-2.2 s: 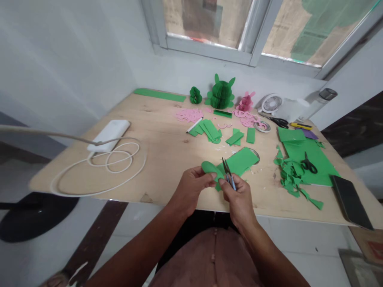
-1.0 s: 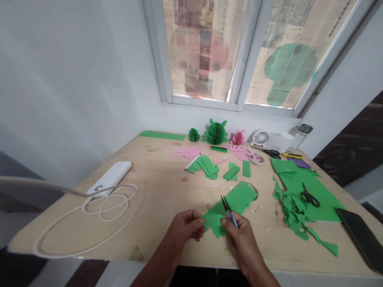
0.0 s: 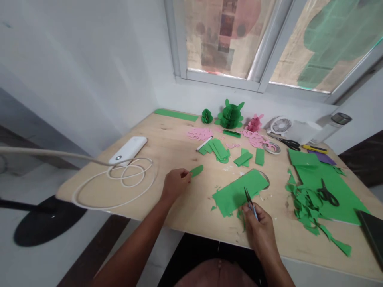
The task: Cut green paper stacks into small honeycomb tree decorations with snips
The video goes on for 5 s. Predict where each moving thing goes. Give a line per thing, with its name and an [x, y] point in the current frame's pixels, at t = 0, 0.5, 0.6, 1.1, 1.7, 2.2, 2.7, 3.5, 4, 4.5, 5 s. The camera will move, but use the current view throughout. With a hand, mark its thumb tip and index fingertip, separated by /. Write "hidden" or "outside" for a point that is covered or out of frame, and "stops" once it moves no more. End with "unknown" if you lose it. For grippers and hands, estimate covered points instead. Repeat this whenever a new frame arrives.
blue-handled thread snips: [251, 205] [251, 204] [251, 205] [249, 207] [250, 211] [251, 211] [249, 209] [255, 208] [260, 211] [265, 196] [258, 195]
rectangular green paper sheet: [239, 192] [239, 192] [239, 192] [239, 192] [239, 192] [239, 192] [239, 192] [249, 182] [247, 176] [252, 166] [252, 179]
green paper oval: [196, 171] [189, 167] [193, 171] [193, 171] [196, 173] [194, 173] stops
left hand: [191, 175]/[192, 181] [183, 173]/[183, 182] [182, 173]/[182, 178] [194, 178]/[194, 169] [193, 178]/[197, 168] [194, 178]/[196, 173] [219, 201]/[217, 194] [215, 185]/[217, 188] [217, 182]/[217, 185] [225, 180]/[220, 181] [233, 191]/[225, 192]
right hand: [243, 207]/[242, 211] [243, 206]/[242, 212] [243, 207]/[242, 212] [242, 208]/[241, 215] [242, 212]/[242, 216] [243, 212]/[243, 216] [247, 210]/[249, 213] [253, 211]/[248, 213] [253, 208]/[252, 214] [256, 196]/[249, 195] [248, 195]/[249, 206]

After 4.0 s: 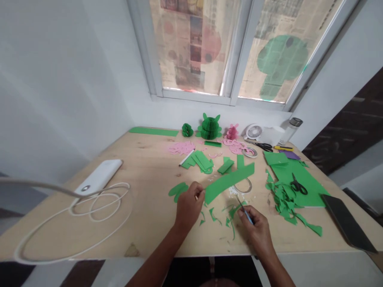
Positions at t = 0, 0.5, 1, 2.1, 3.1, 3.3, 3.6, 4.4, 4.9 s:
blue-handled thread snips: [245, 212] [247, 197] [242, 197] [239, 199] [244, 219] [243, 220] [247, 219] [279, 182] [279, 178]
rectangular green paper sheet: [229, 181] [232, 172] [234, 184] [222, 204] [223, 201] [225, 200] [227, 201] [221, 195] [232, 181]
left hand: [202, 193]/[202, 196] [210, 189]/[204, 191] [218, 199]/[211, 201] [222, 203]/[221, 201] [227, 206]/[223, 200] [227, 206]/[223, 203] [230, 203]/[229, 198] [225, 203]/[221, 194] [231, 188]/[230, 178]
right hand: [238, 211]/[239, 218] [240, 199]/[234, 199] [232, 199]/[235, 210] [231, 206]/[231, 214] [236, 221]/[232, 208] [235, 223]/[231, 220] [238, 222]/[237, 222] [278, 187]/[276, 187] [277, 183]/[275, 185]

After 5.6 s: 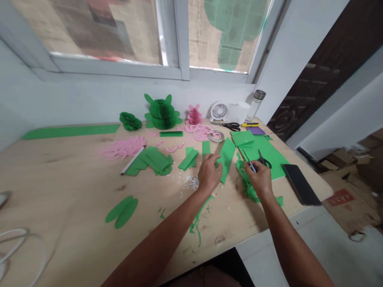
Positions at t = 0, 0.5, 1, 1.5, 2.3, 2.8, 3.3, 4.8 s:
blue-handled thread snips: [250, 163] [238, 166] [230, 163] [234, 167] [229, 192] stops
small round green paper cutout: hidden hidden [223, 175] [220, 178] [200, 166] [199, 165] [199, 166] [221, 176]
green paper scrap: hidden hidden hidden hidden hidden hidden [265, 162] [228, 178]
left hand: [222, 165]/[223, 157] [232, 174]/[229, 173] [222, 175]/[222, 173] [221, 179]/[218, 181] [202, 168]/[198, 168] [200, 167]/[197, 168] [200, 167]/[196, 168] [220, 178]/[220, 177]
right hand: [244, 164]/[244, 169] [235, 170]/[237, 176] [226, 171]/[231, 176] [226, 173]/[228, 178] [221, 202]/[219, 193] [248, 177]/[246, 171] [267, 158]/[265, 159] [230, 178]/[227, 186]

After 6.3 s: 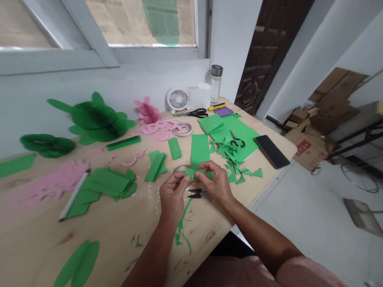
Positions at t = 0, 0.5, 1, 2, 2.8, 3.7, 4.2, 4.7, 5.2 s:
small round green paper cutout: [189, 174] [190, 175] [187, 174] [180, 178] [188, 179] [185, 181] [184, 180] [185, 176] [187, 177]
green paper scrap: [207, 174] [207, 173] [198, 172] [196, 173] [195, 174] [194, 171] [197, 178] [196, 178] [200, 175]
left hand: [190, 177]/[189, 177] [190, 177]/[190, 177] [191, 176]/[188, 175] [190, 175]/[187, 174] [191, 176]/[189, 176] [186, 173]/[187, 173] [183, 172]/[185, 167] [189, 178]/[187, 162] [192, 179]/[186, 159]
right hand: [197, 172]/[198, 172] [198, 170]/[198, 172] [198, 167]/[200, 169] [196, 166]/[195, 171] [194, 169]/[196, 169] [195, 168]/[198, 173] [190, 177]/[189, 180] [190, 176]/[188, 178] [192, 175]/[191, 170]

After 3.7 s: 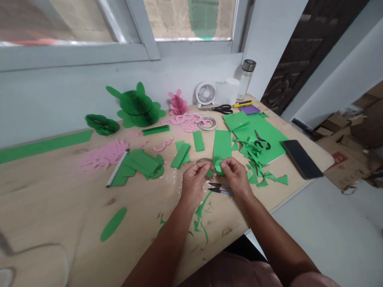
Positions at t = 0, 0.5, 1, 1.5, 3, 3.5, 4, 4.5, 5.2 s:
small round green paper cutout: [209, 173] [208, 172] [209, 169] [211, 170] [212, 168] [212, 168] [212, 168] [216, 170] [222, 173]
green paper scrap: [218, 166] [220, 172] [219, 172] [223, 170] [263, 147] hidden hidden hidden hidden
green paper scrap: hidden hidden hidden hidden hidden hidden hidden [230, 167] [228, 176]
left hand: [212, 166]/[212, 166] [208, 165]/[209, 160] [214, 171]/[212, 156] [216, 173]/[211, 153] [216, 170]/[212, 173] [216, 170]/[212, 173] [216, 171]/[213, 173] [218, 171]/[214, 174] [226, 176]/[222, 181]
right hand: [220, 163]/[221, 168] [214, 171]/[212, 174] [214, 170]/[212, 172] [216, 169]/[215, 164] [261, 152]/[261, 148] [264, 147]/[264, 144] [261, 144]/[261, 146] [233, 163]/[234, 169] [231, 171]/[230, 175]

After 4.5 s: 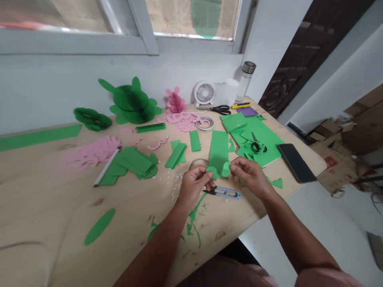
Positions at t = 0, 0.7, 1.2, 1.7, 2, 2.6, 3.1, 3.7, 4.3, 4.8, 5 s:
small round green paper cutout: [212, 171] [219, 175] [219, 177] [213, 176] [213, 176] [213, 174] [210, 171] [197, 181] [170, 181] stops
green paper scrap: [226, 169] [224, 178] [224, 179] [256, 150] hidden hidden hidden hidden hidden hidden hidden
curved green paper scrap: hidden hidden hidden hidden hidden [257, 162] [218, 173] [204, 185] [176, 187] [174, 186] [175, 184]
left hand: [214, 173]/[210, 176] [222, 179]/[218, 184] [222, 183]/[220, 185] [217, 177]/[214, 178] [217, 177]/[213, 178] [217, 176]/[213, 178] [214, 175]/[210, 180] [199, 188]/[193, 191] [170, 188]/[168, 193] [168, 185]/[164, 190] [170, 183]/[166, 187]
right hand: [230, 166]/[231, 171] [227, 173]/[226, 177] [225, 176]/[226, 179] [259, 154]/[257, 153] [253, 158]/[256, 157] [258, 160]/[255, 161] [220, 172]/[218, 163] [204, 180]/[195, 169] [173, 182]/[169, 175] [168, 179]/[175, 180] [169, 177]/[179, 181]

